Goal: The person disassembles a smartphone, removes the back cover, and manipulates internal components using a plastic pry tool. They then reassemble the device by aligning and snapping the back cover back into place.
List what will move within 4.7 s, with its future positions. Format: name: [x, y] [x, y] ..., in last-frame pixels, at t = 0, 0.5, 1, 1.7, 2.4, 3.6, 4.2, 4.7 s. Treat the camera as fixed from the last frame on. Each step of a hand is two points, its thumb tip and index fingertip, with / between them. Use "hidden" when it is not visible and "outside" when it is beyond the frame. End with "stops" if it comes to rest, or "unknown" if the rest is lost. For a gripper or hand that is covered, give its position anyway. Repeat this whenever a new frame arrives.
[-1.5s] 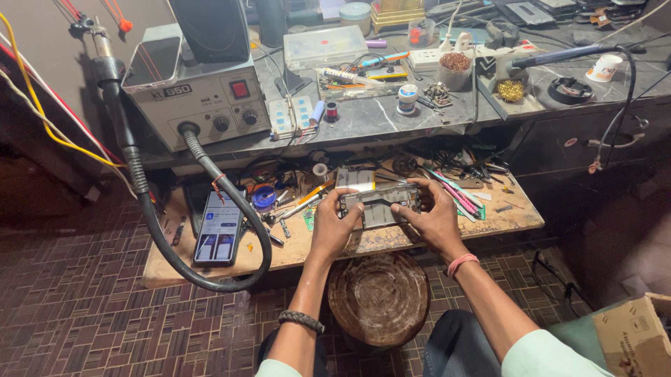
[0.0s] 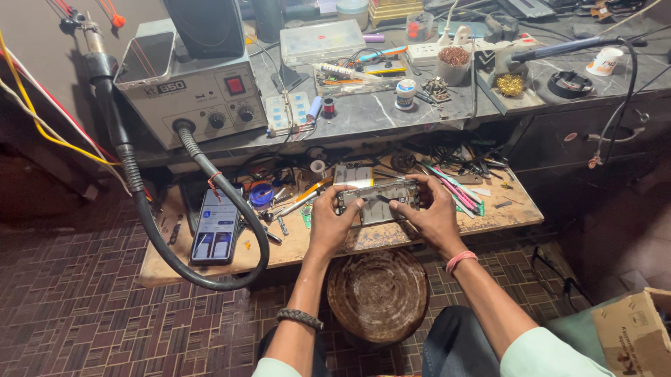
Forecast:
right hand: [392, 205]/[407, 180] [393, 203]/[407, 176] [379, 196]/[374, 172] [368, 201]/[377, 182] stops

